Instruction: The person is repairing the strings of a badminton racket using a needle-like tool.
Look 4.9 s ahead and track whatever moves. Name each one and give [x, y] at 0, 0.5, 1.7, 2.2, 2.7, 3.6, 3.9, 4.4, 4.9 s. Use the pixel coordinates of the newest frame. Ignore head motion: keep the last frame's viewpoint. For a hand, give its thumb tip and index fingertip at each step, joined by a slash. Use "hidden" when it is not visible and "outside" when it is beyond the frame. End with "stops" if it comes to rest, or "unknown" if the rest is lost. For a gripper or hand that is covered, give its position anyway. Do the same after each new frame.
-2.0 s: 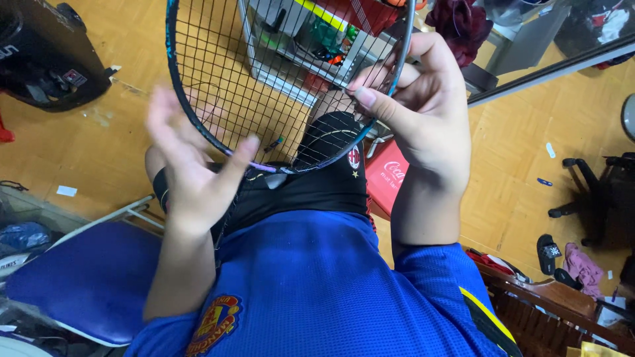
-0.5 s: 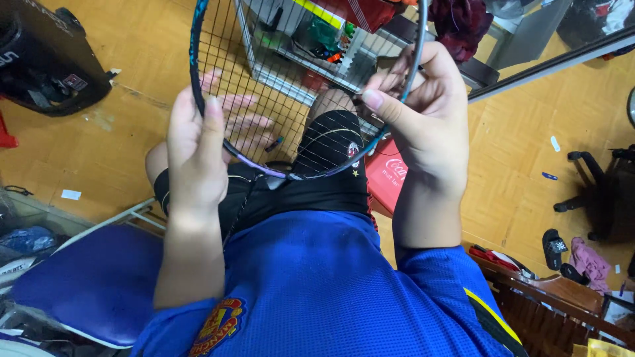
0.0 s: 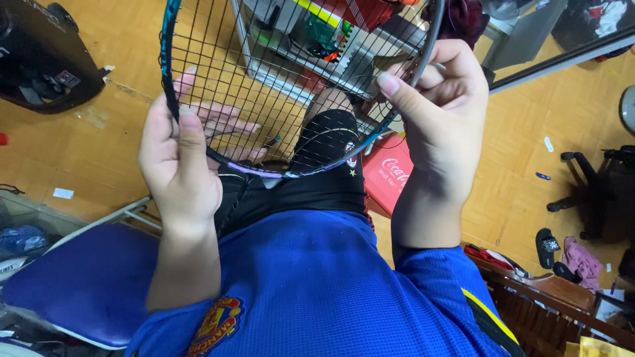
badminton racket with teal and black frame: [296, 67] [293, 72] [294, 78] [298, 75] [303, 75] [310, 80] [316, 81] stops
left hand: [188, 114]/[190, 83] [181, 121]/[184, 83] [182, 119]/[188, 92] [190, 113]/[196, 85] [195, 115]/[197, 92] [198, 116]/[201, 91] [204, 117]/[209, 89] [208, 123]/[212, 95] [210, 122]/[214, 97]
right hand: [389, 82]/[420, 64] [384, 74]/[420, 55] [379, 88]/[418, 51] [377, 86]/[410, 35] [383, 67]/[425, 35] [386, 71]/[412, 44] [393, 77]/[421, 41] [387, 54]/[424, 33] [388, 56]/[425, 37]

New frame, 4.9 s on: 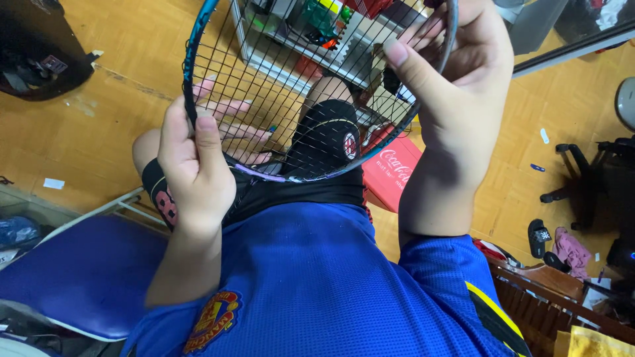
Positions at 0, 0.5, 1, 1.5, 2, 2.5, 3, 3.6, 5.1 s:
badminton racket with teal and black frame: [316, 71] [316, 77] [319, 76] [322, 75] [323, 75] [325, 73] [331, 77] [329, 81] [339, 84]
left hand: [205, 116]/[209, 89] [202, 114]/[208, 85] [206, 118]/[211, 91] [209, 118]/[213, 89] [211, 117]/[213, 87] [216, 117]/[216, 86] [217, 120]/[220, 92] [215, 118]/[220, 95] [229, 124]/[232, 94]
right hand: [394, 48]/[433, 29] [394, 60]/[437, 19] [401, 57]/[442, 19] [397, 47]/[446, 17] [398, 49]/[440, 18] [401, 34]/[441, 11] [399, 42]/[428, 10] [397, 62]/[421, 18] [413, 33]/[432, 17]

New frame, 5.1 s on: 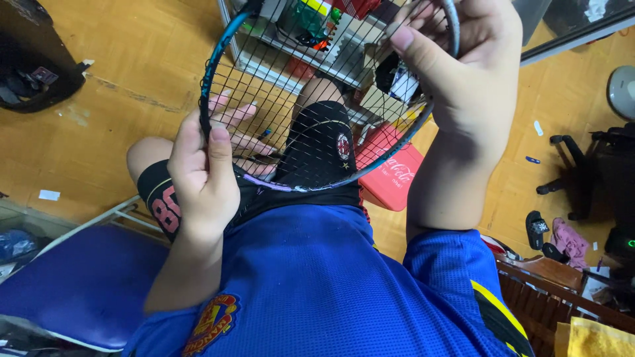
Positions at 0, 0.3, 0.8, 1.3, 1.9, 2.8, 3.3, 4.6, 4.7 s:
badminton racket with teal and black frame: [328, 84] [331, 85] [332, 85] [332, 84] [334, 85] [340, 93] [336, 91] [338, 92] [340, 94]
left hand: [219, 128]/[222, 98] [219, 125]/[223, 96] [223, 125]/[230, 97] [228, 127]/[233, 98] [232, 129]/[233, 104] [234, 123]/[242, 97] [233, 123]/[235, 95] [242, 128]/[244, 101] [243, 128]/[244, 100]
right hand: [399, 32]/[417, 14] [401, 40]/[417, 9] [401, 32]/outside [406, 16]/outside [408, 18]/outside [411, 44]/outside [413, 37]/outside [416, 28]/outside [416, 32]/outside

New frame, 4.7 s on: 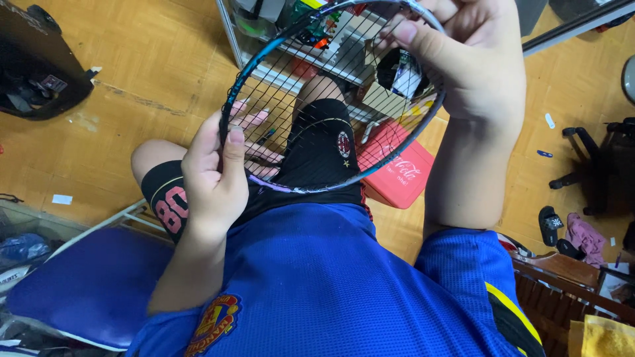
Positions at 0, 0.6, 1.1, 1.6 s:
right hand: [404, 30]/outside [401, 32]/[414, 1] [394, 25]/outside [390, 29]/[401, 5]

